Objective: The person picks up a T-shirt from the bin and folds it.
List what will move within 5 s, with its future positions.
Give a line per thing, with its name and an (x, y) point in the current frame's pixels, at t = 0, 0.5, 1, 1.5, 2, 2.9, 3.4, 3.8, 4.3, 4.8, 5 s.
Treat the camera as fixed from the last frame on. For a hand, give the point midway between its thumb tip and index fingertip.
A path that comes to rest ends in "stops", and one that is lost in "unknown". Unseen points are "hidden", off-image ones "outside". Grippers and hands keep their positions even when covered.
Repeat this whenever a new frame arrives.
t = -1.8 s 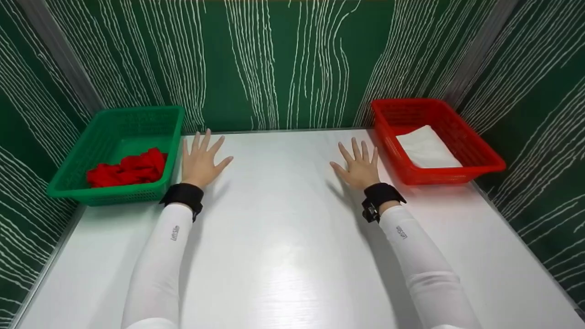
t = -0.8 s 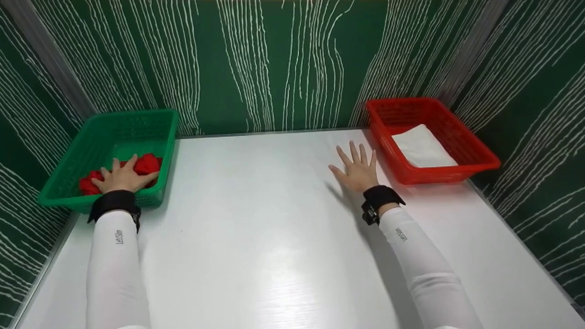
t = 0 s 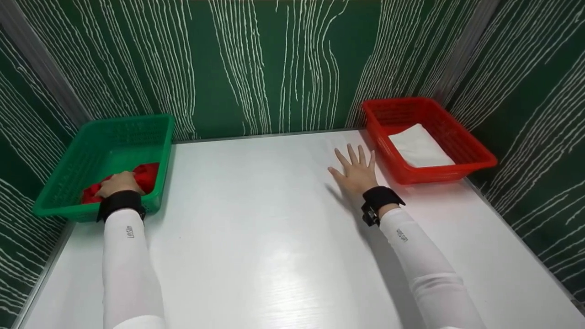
red T-shirt: (130, 181) (133, 179) (137, 154) (180, 118) (272, 210) (273, 226) (272, 224) (288, 214) (288, 214) (287, 206) (287, 205)
left hand: (146, 184) (142, 171) (142, 136) (182, 97) (276, 183) (271, 212) (261, 216) (243, 201) (274, 222) (273, 231) (260, 222)
right hand: (345, 157) (347, 157) (344, 156) (345, 156) (345, 159) (300, 201) (315, 214) (359, 187) (320, 220) (320, 222) (328, 213)

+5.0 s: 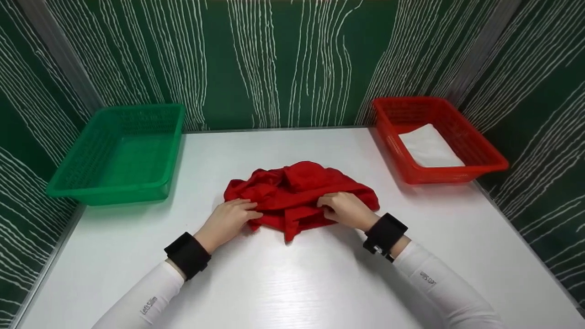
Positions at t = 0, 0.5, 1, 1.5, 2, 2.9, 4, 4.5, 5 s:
red T-shirt: (296, 197) (295, 210) (287, 230) (282, 240) (285, 241) (283, 228) (283, 231) (284, 233) (285, 248)
left hand: (267, 215) (220, 213) (267, 220) (243, 229) (261, 201) (253, 169) (256, 181) (243, 172) (243, 227)
right hand: (334, 209) (372, 229) (338, 208) (351, 212) (352, 194) (351, 158) (355, 180) (350, 176) (351, 209)

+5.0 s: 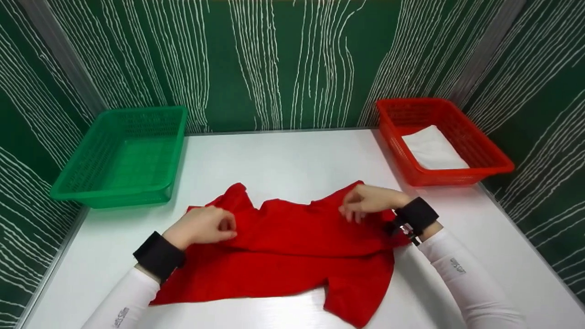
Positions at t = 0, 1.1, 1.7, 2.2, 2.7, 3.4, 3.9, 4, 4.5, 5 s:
red T-shirt: (288, 251) (290, 254) (288, 255) (290, 254) (291, 248) (292, 261) (291, 215) (294, 219) stops
left hand: (245, 230) (220, 238) (220, 242) (224, 248) (220, 197) unknown

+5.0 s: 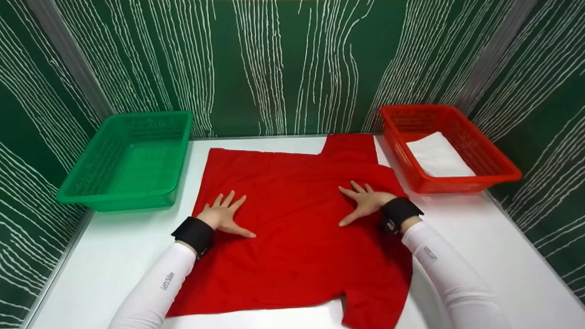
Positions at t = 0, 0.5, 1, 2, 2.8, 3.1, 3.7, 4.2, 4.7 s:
red T-shirt: (296, 227) (291, 209) (295, 213) (294, 200) (292, 202) (289, 202) (289, 200) (288, 196) (290, 204)
left hand: (260, 214) (259, 200) (260, 227) (249, 211) unknown
right hand: (350, 202) (344, 180) (360, 213) (361, 205) (374, 247) (365, 203) (357, 232) (369, 227) (386, 256)

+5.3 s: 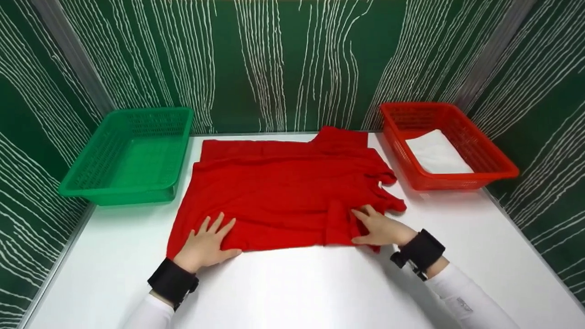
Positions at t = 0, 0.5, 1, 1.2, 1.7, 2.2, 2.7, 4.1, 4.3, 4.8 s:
red T-shirt: (289, 195) (290, 187) (290, 186) (291, 186) (290, 186) (294, 191) (295, 195) (298, 198) stops
left hand: (249, 234) (257, 223) stops
right hand: (363, 224) (364, 200) (382, 216) (370, 223) (372, 216) (380, 216) (386, 228) (360, 199) (362, 201) (368, 216)

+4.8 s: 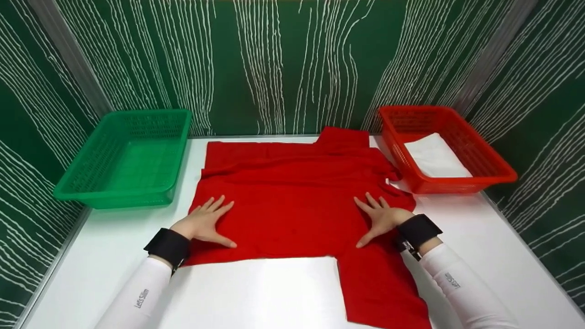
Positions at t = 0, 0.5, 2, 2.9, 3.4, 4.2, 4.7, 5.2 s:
red T-shirt: (300, 203) (300, 203) (298, 203) (300, 208) (303, 214) (302, 200) (300, 205) (300, 205)
left hand: (246, 222) (251, 243) (242, 245) (224, 258) (216, 269) (237, 218) (235, 236) (235, 236)
right hand: (367, 220) (361, 243) (375, 251) (399, 262) unknown

